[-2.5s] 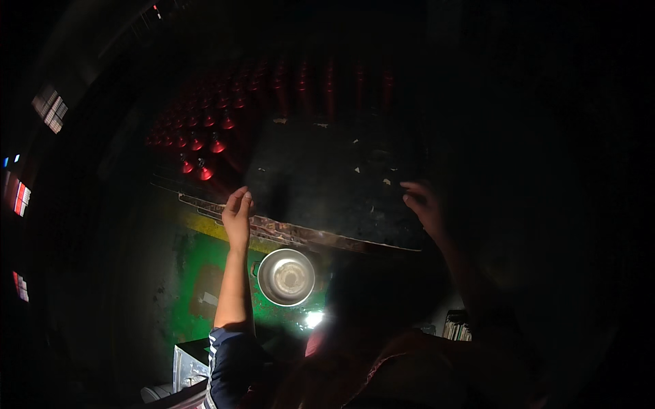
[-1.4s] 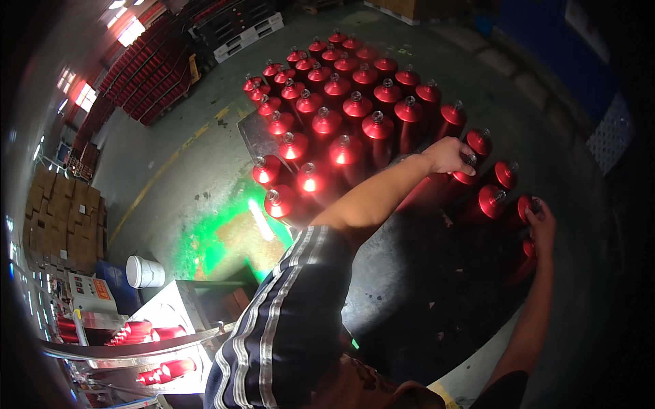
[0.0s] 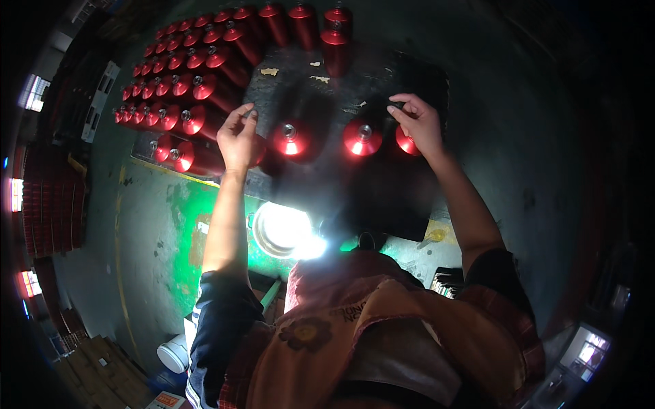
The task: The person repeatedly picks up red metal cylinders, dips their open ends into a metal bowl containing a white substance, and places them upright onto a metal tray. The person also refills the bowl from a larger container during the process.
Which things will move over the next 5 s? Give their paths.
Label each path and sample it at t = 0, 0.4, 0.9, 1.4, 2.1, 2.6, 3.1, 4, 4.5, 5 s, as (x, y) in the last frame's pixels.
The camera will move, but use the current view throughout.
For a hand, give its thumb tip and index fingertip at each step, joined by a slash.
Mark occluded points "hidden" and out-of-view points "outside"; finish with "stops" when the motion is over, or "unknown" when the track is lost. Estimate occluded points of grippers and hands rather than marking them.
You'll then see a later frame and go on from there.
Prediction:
red metal cylinder: (253, 150) (251, 146) (253, 201) (216, 264) outside outside outside hidden hidden hidden
red metal cylinder: (408, 139) (409, 134) (424, 166) (282, 184) (270, 385) (259, 399) (265, 390) hidden hidden hidden
red metal cylinder: (291, 139) (291, 139) (291, 139) hidden hidden hidden hidden (314, 87) (241, 187) (318, 343)
red metal cylinder: (362, 138) (362, 138) (362, 138) (362, 138) hidden hidden hidden (368, 100) (298, 124) (319, 245)
left hand: (253, 117)/(249, 107) (268, 158)/(264, 136) (244, 196)/(224, 185) (215, 262)/(225, 239) outside (258, 402)/(251, 405) (275, 375)/(271, 374) (327, 100)/(323, 82) (243, 189)/(256, 176) (286, 349)/(281, 340)
right hand: (393, 113)/(393, 100) (399, 155)/(393, 134) (451, 153)/(457, 139) (284, 188)/(263, 208) (255, 374)/(246, 365) (269, 394)/(261, 399) (303, 330)/(291, 333) (360, 110)/(354, 94) (304, 124)/(289, 138) (296, 247)/(287, 264)

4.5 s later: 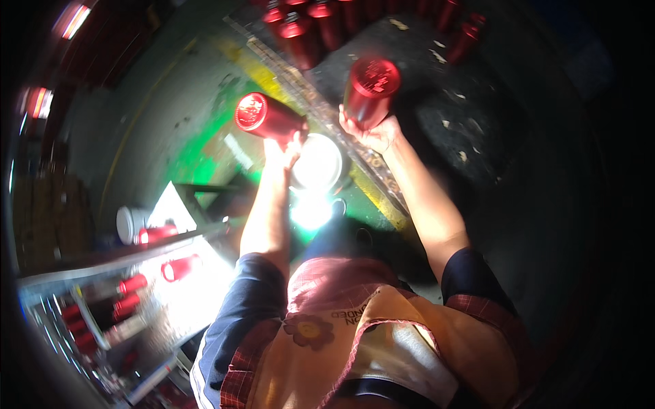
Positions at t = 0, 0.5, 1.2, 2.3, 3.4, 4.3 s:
red metal cylinder: (270, 118) (244, 310) (171, 313) (196, 288) hidden hidden
red metal cylinder: (369, 92) (306, 226) (178, 307) (194, 257) hidden hidden
red metal cylinder: hidden hidden hidden hidden outside (244, 10)
left hand: (271, 120)/(293, 116) (212, 296)/(214, 283) (179, 310)/(166, 306) (209, 211)/(216, 208) (213, 24)/(215, 18) outside
right hand: (375, 96)/(350, 100) (282, 214)/(262, 223) (188, 322)/(177, 316) (328, 154)/(319, 149) (258, 11)/outside (256, 27)/(266, 21)

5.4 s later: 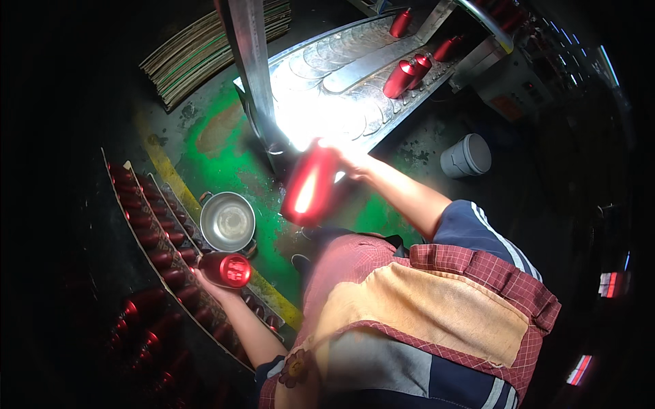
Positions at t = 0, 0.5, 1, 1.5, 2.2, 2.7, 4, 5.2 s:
red metal cylinder: (224, 270) (357, 99) (356, 103) (356, 103) hidden hidden hidden hidden
red metal cylinder: (311, 184) (377, 86) (379, 96) hidden hidden hidden hidden hidden
red metal cylinder: hidden hidden hidden (148, 337) (169, 283) (217, 252) hidden hidden
red metal cylinder: hidden hidden hidden (124, 312) (161, 234) (287, 190) hidden hidden
red metal cylinder: (170, 363) (170, 363) (170, 363) (170, 363) hidden hidden (152, 356) (185, 274)
red metal cylinder: (121, 324) (121, 324) (121, 324) (121, 324) hidden hidden (114, 319) (272, 212)
left hand: (195, 267)/(202, 253) (364, 111)/(361, 98) (260, 240)/(254, 233) (158, 319)/(142, 321) (171, 274)/(172, 263) (191, 243)/(191, 231) (152, 348)/(138, 351) (186, 235)/(194, 224)
right hand: (316, 143)/(307, 140) (363, 93)/(363, 79) (311, 179)/(299, 172) (143, 313)/(129, 323) (163, 215)/(162, 231) (300, 162)/(297, 153) (128, 312)/(115, 320) (279, 177)/(269, 171)

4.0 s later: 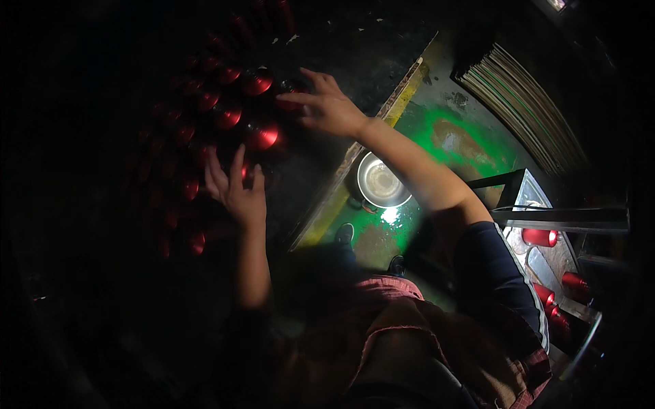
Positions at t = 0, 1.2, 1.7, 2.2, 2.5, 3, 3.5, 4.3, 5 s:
red metal cylinder: (244, 175) (391, 206) (501, 281) (535, 277) (532, 286) (532, 286) hidden hidden hidden
red metal cylinder: (293, 100) (496, 300) (545, 303) (544, 299) (552, 308) hidden hidden hidden hidden
red metal cylinder: hidden hidden hidden hidden hidden (200, 216) (204, 205) (354, 136) (422, 251)
red metal cylinder: (265, 137) (265, 137) (265, 137) (265, 137) (265, 137) (265, 137) (275, 113) (435, 146) (517, 312)
left hand: (258, 173)/(245, 152) (438, 198)/(444, 199) (518, 263)/(522, 252) (530, 288)/(538, 284) (520, 299)/(527, 295) (214, 214)/(196, 201) (219, 204)/(207, 193) (356, 130)/(370, 131) (439, 218)/(443, 217)
right hand: (307, 123)/(285, 101) (521, 296)/(520, 282) (547, 296)/(554, 295) (548, 295)/(557, 293) (546, 313)/(552, 309) (312, 172)/(296, 147) (286, 115)/(280, 95) (443, 138)/(424, 132) (520, 311)/(528, 310)

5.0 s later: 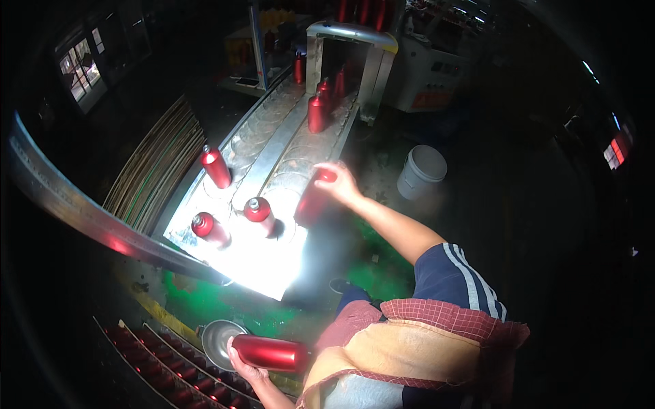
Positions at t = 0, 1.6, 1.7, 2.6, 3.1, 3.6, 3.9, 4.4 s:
red metal cylinder: hidden hidden hidden outside (192, 400) (264, 366) (272, 204) (281, 162)
red metal cylinder: hidden hidden hidden (172, 372) (179, 345) (291, 260) (294, 157) (297, 136)
left hand: (230, 348)/(231, 335) outside unknown
right hand: (317, 185)/(315, 170) outside outside (159, 364)/(157, 366) (165, 331)/(161, 343) (282, 234)/(278, 223) (289, 160)/(282, 147) (302, 130)/(296, 121)

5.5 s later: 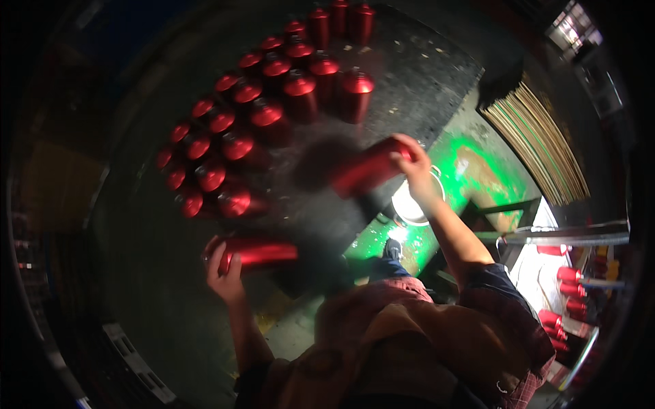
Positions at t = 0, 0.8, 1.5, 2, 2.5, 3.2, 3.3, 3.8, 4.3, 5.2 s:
red metal cylinder: (259, 255) (413, 165) (489, 279) (561, 325) (568, 325) hidden hidden hidden hidden hidden
red metal cylinder: (370, 168) (478, 192) (545, 338) (562, 325) (572, 335) hidden hidden hidden hidden hidden
red metal cylinder: (239, 203) (239, 203) (239, 203) (239, 203) (239, 203) (239, 203) (242, 190) (290, 203) (425, 174) (400, 226)
red metal cylinder: (355, 96) (355, 96) (355, 96) (355, 96) (355, 96) (355, 96) (366, 73) (401, 102) (494, 148) (506, 291)
left hand: (238, 251)/(227, 237) (414, 152)/(428, 157) (495, 245)/(498, 237) (552, 327)/(558, 327) (549, 326)/(557, 319) (258, 192)/(239, 172) (258, 188)/(241, 170) (274, 194)/(262, 179) (428, 153)/(441, 155) (407, 202)/(424, 214)
right hand: (392, 155)/(393, 137) (494, 176)/(486, 170) (543, 336)/(549, 336) (559, 316)/(565, 314) (530, 329)/(532, 323) (383, 102)/(376, 76) (366, 93)/(359, 69) (415, 92)/(416, 77) (495, 149)/(484, 145) (526, 288)/(521, 280)

